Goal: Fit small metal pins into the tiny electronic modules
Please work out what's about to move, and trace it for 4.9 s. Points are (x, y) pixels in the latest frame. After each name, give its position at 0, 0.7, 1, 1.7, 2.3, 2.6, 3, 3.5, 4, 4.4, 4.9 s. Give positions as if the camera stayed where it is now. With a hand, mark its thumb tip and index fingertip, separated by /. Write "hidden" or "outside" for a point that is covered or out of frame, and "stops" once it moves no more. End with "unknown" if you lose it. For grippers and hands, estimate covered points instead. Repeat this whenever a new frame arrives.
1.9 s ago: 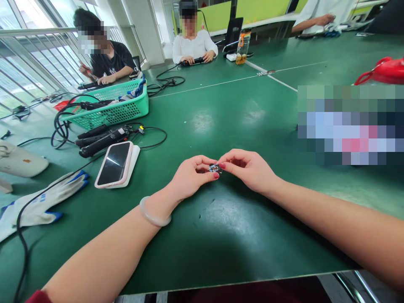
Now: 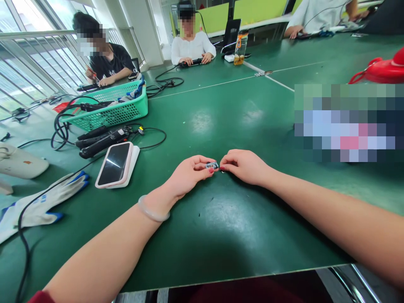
left hand: (217, 171)/(216, 164) (217, 176)/(215, 167) (219, 179)/(216, 171) (216, 175)/(217, 165) (204, 165)/(207, 156) (158, 158)/(164, 153) unknown
right hand: (221, 166)/(222, 171) (230, 163)/(230, 169) (220, 167)/(218, 172) (217, 170)/(218, 167) (213, 170)/(219, 169) (222, 158)/(227, 163) (222, 158)/(226, 164) (222, 160)/(224, 165) (217, 170)/(213, 164) (221, 168)/(218, 170) (226, 159)/(223, 162)

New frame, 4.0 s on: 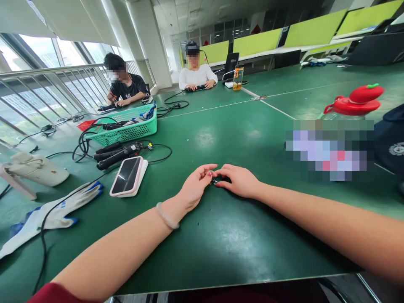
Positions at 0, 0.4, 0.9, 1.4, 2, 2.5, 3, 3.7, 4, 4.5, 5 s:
tiny electronic module: hidden (205, 175) (210, 174) (215, 179) (216, 182) (205, 175) stops
left hand: (214, 174)/(217, 167) (207, 170)/(210, 167) (213, 179)/(214, 170) (218, 184)/(220, 174) (216, 187)/(219, 170) (207, 177)/(211, 169) stops
right hand: (216, 184)/(213, 179) (219, 182)/(217, 184) (223, 175)/(220, 177) (220, 176)/(218, 177) (221, 180)/(217, 176) (216, 187)/(215, 188) (215, 186)/(216, 188) stops

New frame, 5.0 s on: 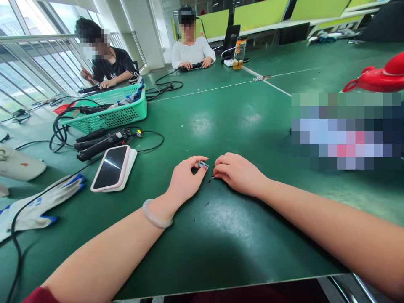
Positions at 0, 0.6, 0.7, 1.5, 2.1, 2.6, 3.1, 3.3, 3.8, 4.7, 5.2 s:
tiny electronic module: (203, 165) (207, 170) (210, 171) (210, 169) (209, 169) (210, 168) (207, 162) (209, 164) (210, 166) (212, 170) (213, 173)
left hand: (204, 168)/(207, 160) (210, 174)/(210, 167) (213, 177)/(210, 169) (212, 172)/(210, 166) (215, 174)/(207, 168) (218, 173)/(209, 169) (212, 166)/(207, 161) (213, 167)/(208, 161) (212, 167)/(213, 160) (217, 177)/(212, 168) (220, 182)/(213, 175)
right hand: (215, 174)/(215, 177) (218, 170)/(217, 175) (218, 169)/(217, 174) (217, 171)/(216, 174) (217, 166)/(214, 170) (219, 165)/(216, 169) (220, 172)/(218, 171) (220, 173)/(221, 178) (220, 171)/(219, 176) (227, 168)/(228, 173) (220, 169)/(219, 174)

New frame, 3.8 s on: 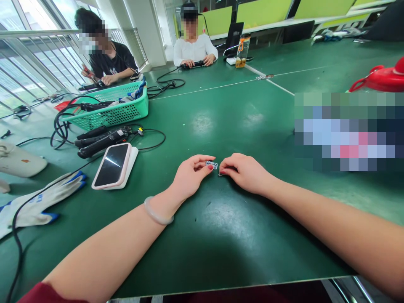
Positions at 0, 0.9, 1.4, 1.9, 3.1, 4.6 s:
tiny electronic module: (212, 165) (214, 170) (215, 173) (215, 171) hidden hidden
left hand: (214, 167)/(215, 159) (219, 176)/(213, 168) (223, 182)/(215, 174) (221, 178)/(214, 171) (150, 161)/(156, 159) (205, 164)/(211, 158)
right hand: (222, 170)/(221, 176) (229, 168)/(230, 173) (222, 168)/(221, 174) (222, 169)/(220, 169) (228, 162)/(227, 166) (219, 173)/(211, 170)

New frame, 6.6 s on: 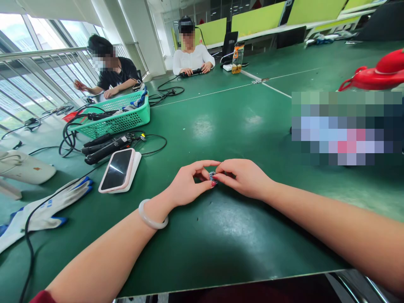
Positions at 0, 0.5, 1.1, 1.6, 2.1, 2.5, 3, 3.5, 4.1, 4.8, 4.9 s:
tiny electronic module: (212, 178) (207, 171) (210, 176) (210, 174) (207, 172) (206, 173) (209, 176) (209, 176) (209, 175) (205, 171) (205, 172)
left hand: (216, 183)/(219, 165) (209, 176)/(212, 167) (216, 183)/(212, 174) (213, 180)/(208, 172) (211, 177)/(205, 170) (210, 178)/(205, 171) (214, 184)/(207, 175) (217, 184)/(207, 175) (217, 184)/(206, 175) (209, 177)/(203, 171) (209, 177)/(203, 171)
right hand: (215, 176)/(218, 181) (224, 169)/(226, 172) (215, 176)/(214, 180) (219, 170)/(216, 175) (219, 174)/(219, 178) (219, 173)/(218, 173) (217, 172)/(218, 178) (213, 174)/(215, 177) (213, 175)/(216, 177) (212, 183)/(213, 186) (213, 181)/(215, 185)

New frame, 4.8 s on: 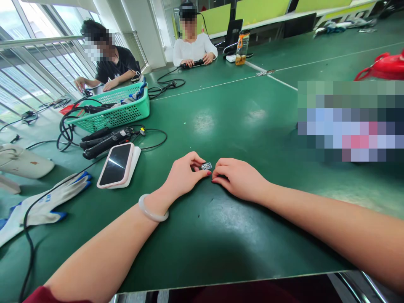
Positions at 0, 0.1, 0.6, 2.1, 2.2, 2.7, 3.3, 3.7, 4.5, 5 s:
left hand: (210, 172)/(204, 167) (211, 173)/(205, 167) (218, 181)/(207, 173) (217, 179)/(204, 171) stops
right hand: (213, 179)/(215, 182) (214, 177)/(216, 181) (216, 170)/(215, 175) (219, 172)/(218, 174) (219, 171)/(218, 172) (223, 169)/(221, 170) (225, 169)/(227, 175) (225, 170)/(226, 176) (223, 171)/(219, 174) (225, 164)/(223, 162)

